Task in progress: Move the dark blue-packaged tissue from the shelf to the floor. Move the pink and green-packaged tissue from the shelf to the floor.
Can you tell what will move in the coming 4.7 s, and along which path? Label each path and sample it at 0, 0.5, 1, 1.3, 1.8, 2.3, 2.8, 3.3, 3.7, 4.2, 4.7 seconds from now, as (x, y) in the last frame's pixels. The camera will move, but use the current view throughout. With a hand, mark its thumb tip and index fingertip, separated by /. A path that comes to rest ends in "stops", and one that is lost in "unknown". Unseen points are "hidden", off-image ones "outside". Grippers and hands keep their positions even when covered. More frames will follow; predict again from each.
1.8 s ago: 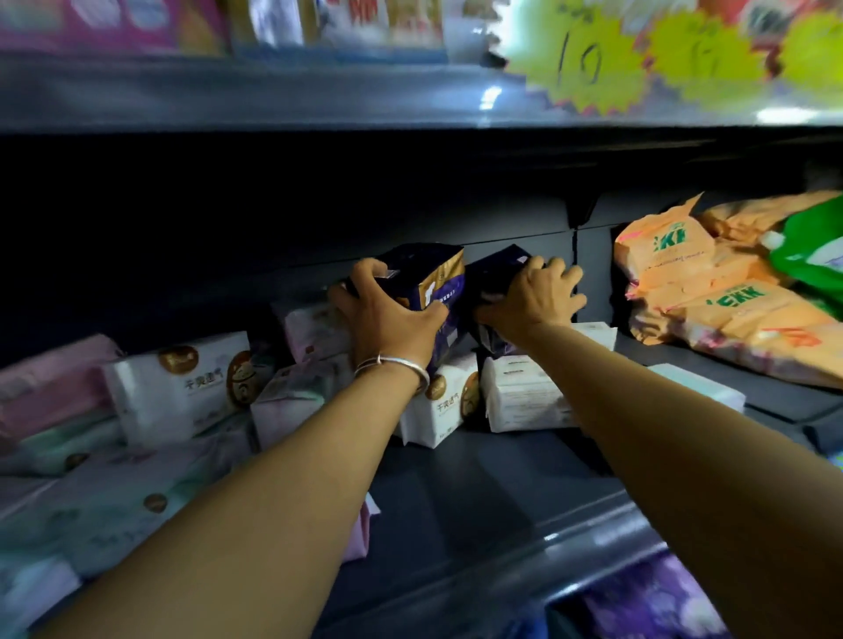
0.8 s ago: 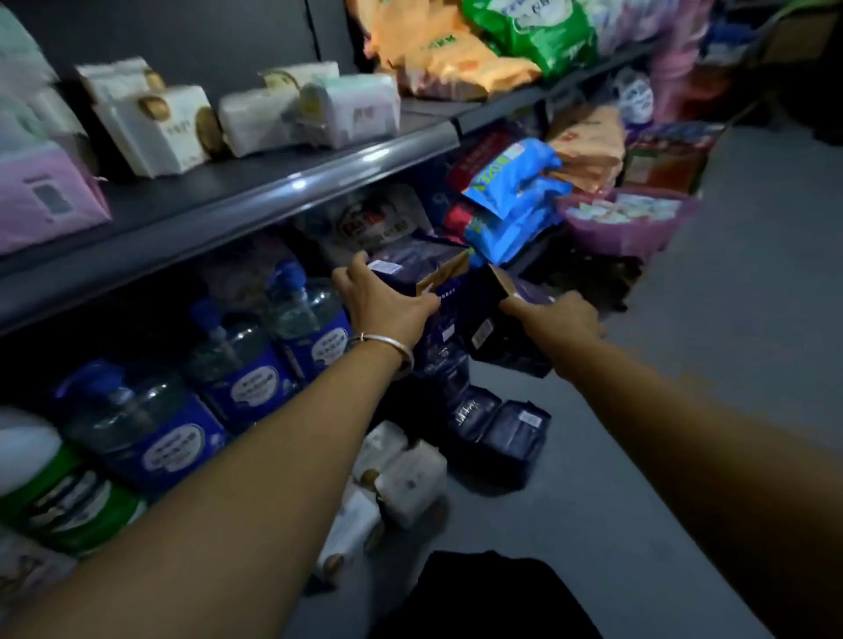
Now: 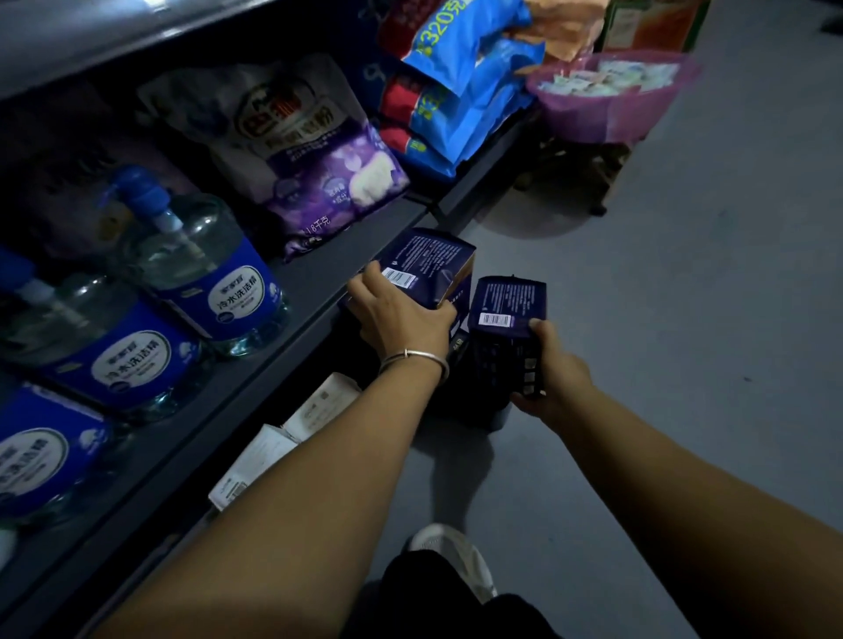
dark blue tissue pack with gold trim: (424, 279) (441, 305) (436, 323) stops
dark blue tissue pack: (507, 332) (500, 348) (492, 350) stops
white and gold tissue pack: outside outside outside outside outside outside outside outside outside outside (245, 258)
left hand: (447, 293)/(377, 260) (459, 339)/(410, 293) (357, 317)/(359, 286) outside unknown
right hand: (527, 324)/(521, 350) (513, 354)/(516, 372) (448, 294)/(455, 272) (57, 222)/(32, 198) outside outside outside outside outside outside (224, 240)/(240, 154)

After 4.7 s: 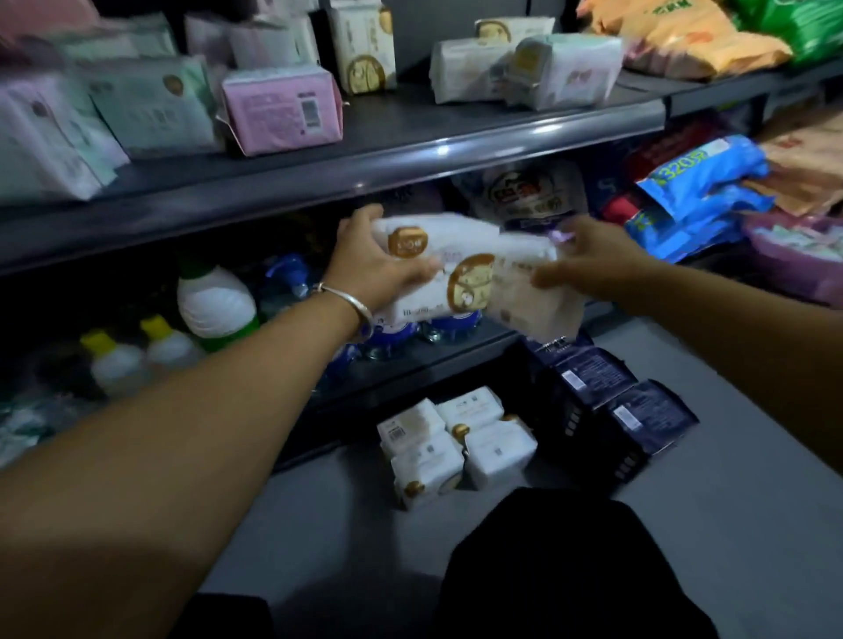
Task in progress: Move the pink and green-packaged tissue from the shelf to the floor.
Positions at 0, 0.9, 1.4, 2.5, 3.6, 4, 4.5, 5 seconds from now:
white and gold tissue pack: (435, 267) (418, 409) (425, 400) stops
white and gold tissue pack: (533, 287) (476, 394) (483, 383) stops
white and gold tissue pack: (470, 70) (470, 70) (470, 70) (470, 70) (470, 58) (463, 23) (467, 50) (463, 314)
white and gold tissue pack: (514, 28) (514, 28) (514, 28) (514, 28) (511, 8) outside outside (524, 238)
left hand: (444, 268)/(385, 212) (394, 436)/(393, 396) (427, 366)/(414, 330) (483, 22)/(443, 10) (482, 41)/(433, 22) (464, 30)/(433, 3) (446, 71)/(446, 34) (454, 324)/(441, 281)
right hand: (532, 275)/(551, 234) (499, 400)/(475, 377) (514, 338)/(490, 321) outside (507, 36)/outside outside outside (532, 260)/(544, 218)

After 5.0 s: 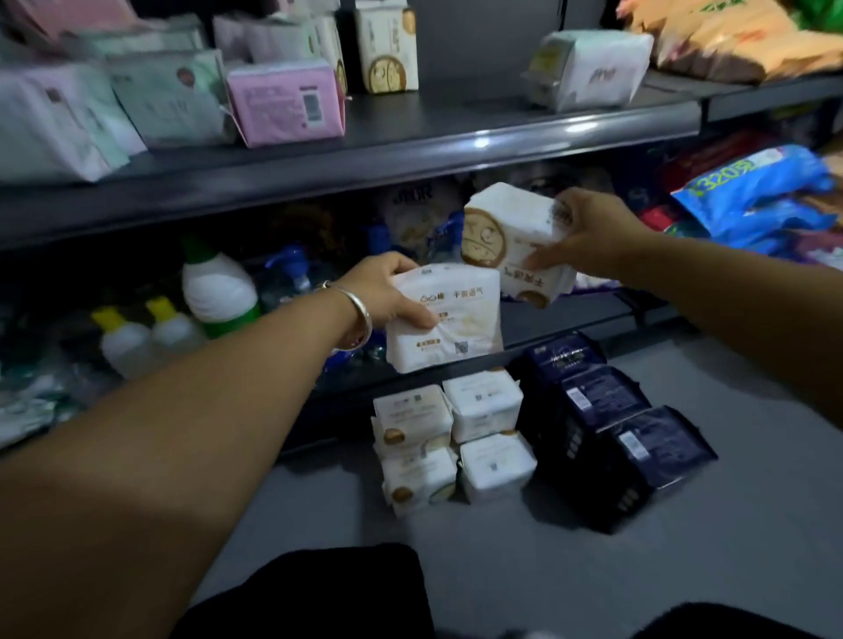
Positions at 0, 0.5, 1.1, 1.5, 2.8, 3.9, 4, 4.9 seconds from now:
white and gold tissue pack: (445, 316) (434, 449) (436, 460) (431, 466) stops
white and gold tissue pack: (518, 241) (524, 422) (496, 447) (503, 446) stops
white and gold tissue pack: (387, 47) (387, 47) (387, 47) (387, 47) (387, 47) (387, 47) (387, 47) (423, 36)
small pink and green tissue pack: outside outside outside outside outside outside outside (369, 40)
left hand: (436, 326)/(429, 281) (418, 462)/(412, 415) (430, 478)/(422, 426) (437, 463)/(421, 410) (354, 104)/(353, 75) (318, 1)/outside (323, 17)/outside (343, 37)/outside
right hand: (526, 265)/(545, 222) (544, 433)/(529, 386) (510, 459)/(506, 405) (512, 444)/(508, 398) (424, 103)/(409, 73) (378, 53)/outside (375, 61)/outside (417, 48)/(434, 6)

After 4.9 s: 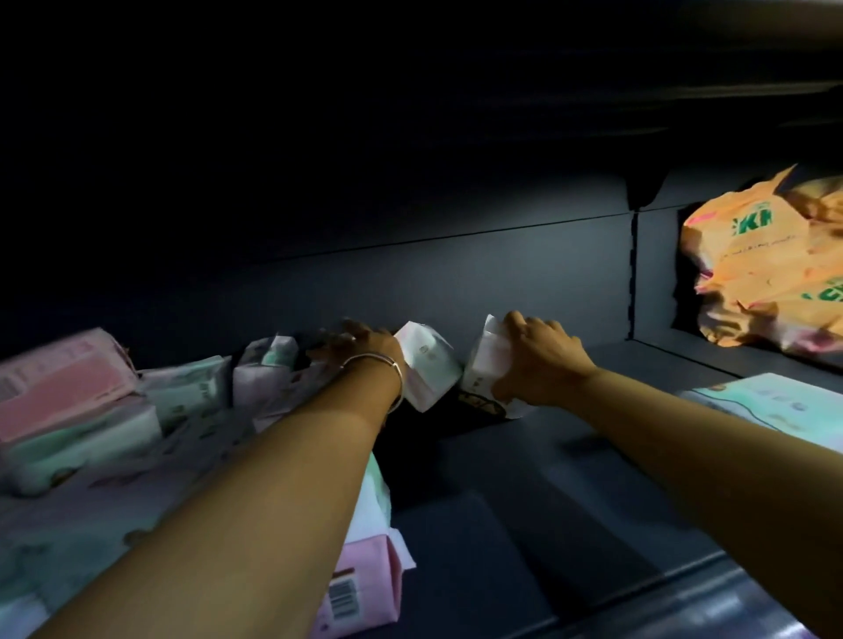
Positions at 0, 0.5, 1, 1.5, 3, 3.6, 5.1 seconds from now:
white and gold tissue pack: (375, 403) (379, 407) (413, 325) outside outside outside outside
white and gold tissue pack: (498, 369) (514, 368) (558, 384) hidden outside hidden hidden
small pink and green tissue pack: (425, 365) (442, 376) stops
left hand: (393, 361)/(371, 321) (388, 356)/(365, 322) (423, 340)/(362, 262) outside/(383, 541) outside outside outside
right hand: (491, 385)/(508, 334) (498, 383)/(517, 321) (546, 399)/(569, 316) outside outside outside outside

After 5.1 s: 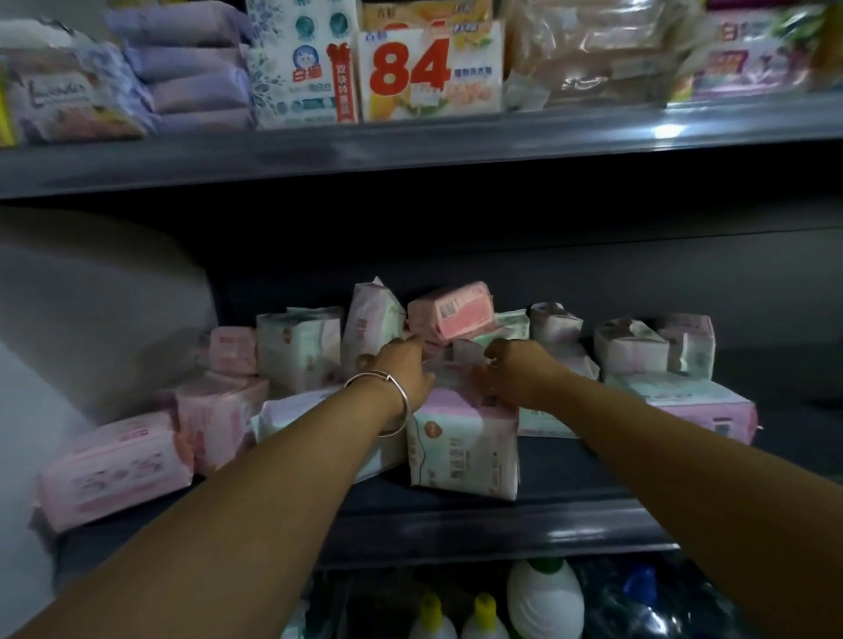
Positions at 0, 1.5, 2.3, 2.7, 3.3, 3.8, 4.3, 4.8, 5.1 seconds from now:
pink and green tissue pack: (464, 441) (466, 440) outside outside outside outside outside stops
pink and green tissue pack: (454, 375) (520, 394) (662, 510) outside outside outside outside stops
pink and green tissue pack: (556, 402) (556, 402) (556, 402) (556, 402) (556, 402) (556, 402) (556, 402) (556, 402) (609, 396)
left hand: (430, 368)/(423, 349) (462, 464)/(481, 405) outside/(582, 550) outside outside outside outside (606, 458)/(585, 397) (555, 395)/(553, 339)
right hand: (467, 365)/(483, 364) (517, 398)/(517, 351) (643, 497)/(628, 469) outside outside outside outside (655, 420)/(640, 377) (615, 418)/(606, 345)

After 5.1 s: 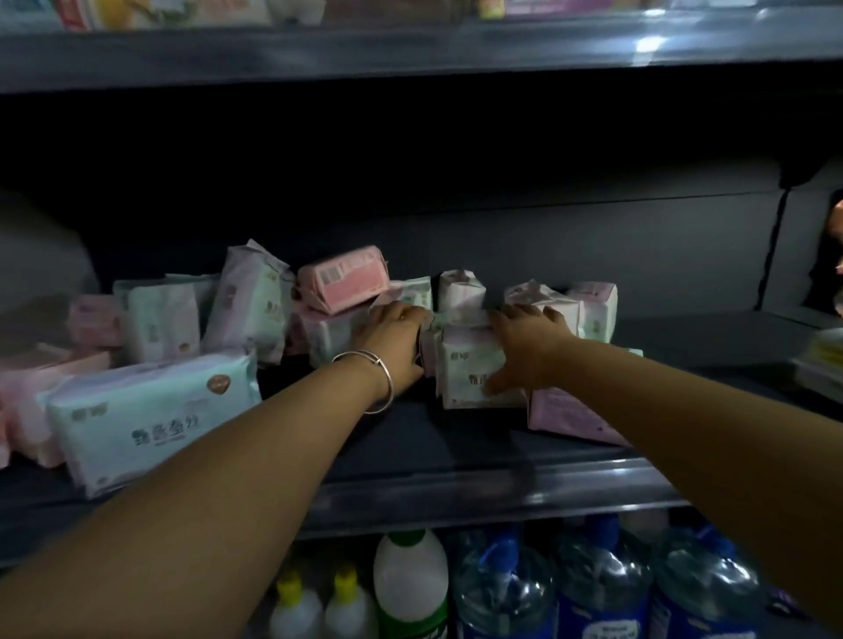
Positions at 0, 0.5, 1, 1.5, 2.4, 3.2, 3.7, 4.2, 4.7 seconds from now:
pink and green tissue pack: (429, 345) (429, 345) (465, 351) (468, 355) (415, 357) outside outside outside outside
pink and green tissue pack: (483, 365) (493, 366) (534, 361) (536, 362) (500, 365) outside outside outside outside
green tissue pack with bright pink side: (582, 402) (595, 400) (627, 399) stops
left hand: (424, 364)/(429, 305) (439, 333)/(459, 304) (452, 326)/(453, 308) (489, 328)/(458, 316) (434, 353)/(408, 314) outside outside outside outside
right hand: (480, 387)/(486, 312) (514, 374)/(478, 325) (540, 352)/(520, 320) (541, 350)/(518, 316) (503, 341)/(483, 306) outside outside outside outside

